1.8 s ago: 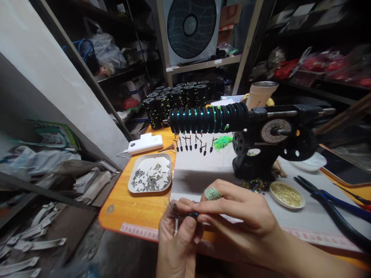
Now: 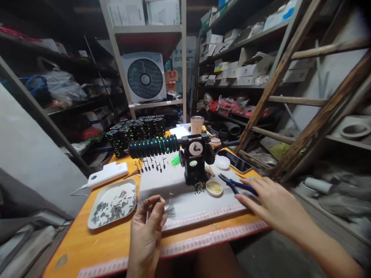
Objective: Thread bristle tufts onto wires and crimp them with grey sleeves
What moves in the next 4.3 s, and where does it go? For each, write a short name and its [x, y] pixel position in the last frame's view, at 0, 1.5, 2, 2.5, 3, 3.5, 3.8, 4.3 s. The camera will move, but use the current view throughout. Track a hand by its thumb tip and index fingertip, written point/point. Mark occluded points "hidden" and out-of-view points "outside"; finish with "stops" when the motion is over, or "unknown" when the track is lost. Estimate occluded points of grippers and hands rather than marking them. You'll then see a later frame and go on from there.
blue-handled pliers: [239, 186] [195, 217] [214, 204] [228, 195] [239, 187] [235, 190] stops
small wire piece with dark sleeve: [159, 202] [166, 210] [164, 179] [177, 220] [169, 214] [153, 216] [145, 213] [153, 205]
left hand: [161, 202]/[156, 199] [169, 210]/[173, 204] [161, 190]/[172, 185] [179, 220]/[177, 209] [169, 221]/[174, 221] [152, 220]/[153, 220] [135, 214]/[141, 214] [149, 208]/[154, 211]
right hand: [237, 193]/[241, 183] [193, 229]/[180, 213] unknown

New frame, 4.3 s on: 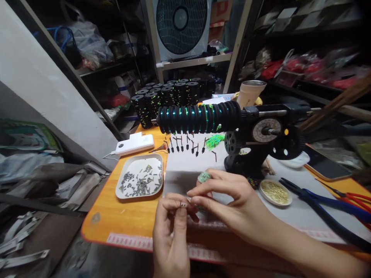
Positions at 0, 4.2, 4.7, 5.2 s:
small wire piece with dark sleeve: [187, 202] [223, 143] hidden hidden
right hand: [195, 196]/[190, 202] [223, 147]/[213, 140] [231, 194]/[223, 189] [264, 217]/[270, 189]

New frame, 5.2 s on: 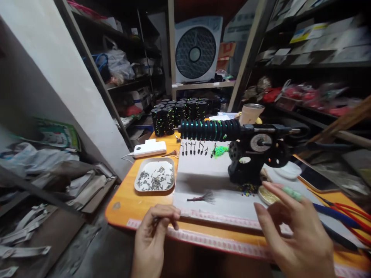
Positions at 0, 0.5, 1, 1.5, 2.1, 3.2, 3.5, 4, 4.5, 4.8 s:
bundle of thin bristle wires: [202, 198] [204, 196] [187, 170] [203, 194] [177, 209] [198, 196] [199, 195] [201, 206] [204, 207] [208, 209]
left hand: [168, 213]/[172, 218] [207, 201]/[207, 193] [200, 167]/[202, 167] [225, 187]/[222, 198] [182, 209]/[183, 212] [200, 193]/[199, 200] [203, 194]/[202, 199] [199, 190]/[201, 204] [201, 193]/[203, 202] [202, 198]/[207, 205]
right hand: [260, 205]/[264, 183] [238, 176]/[230, 160] [229, 164]/[228, 172] [264, 214]/[252, 201] [208, 197]/[201, 203] [212, 190]/[204, 189] [210, 191]/[203, 193] [213, 231]/[199, 218] [212, 192]/[205, 196] [212, 193]/[213, 203]

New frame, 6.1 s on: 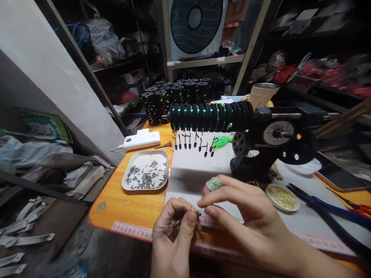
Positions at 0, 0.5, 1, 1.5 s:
left hand: [194, 209]/[195, 221] [190, 206]/[192, 218] [205, 211]/[199, 217] [197, 207]/[195, 216]
right hand: [209, 204]/[203, 212] [211, 209]/[212, 222] [211, 205]/[211, 216] [209, 202]/[206, 214]

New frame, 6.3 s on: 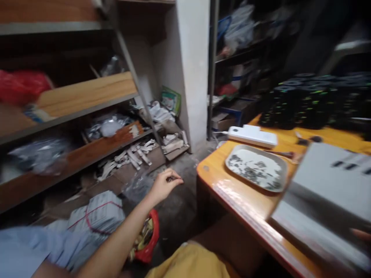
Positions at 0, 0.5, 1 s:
left hand: [181, 179]/[180, 177] [139, 209]/[139, 205] [151, 200]/[154, 192]

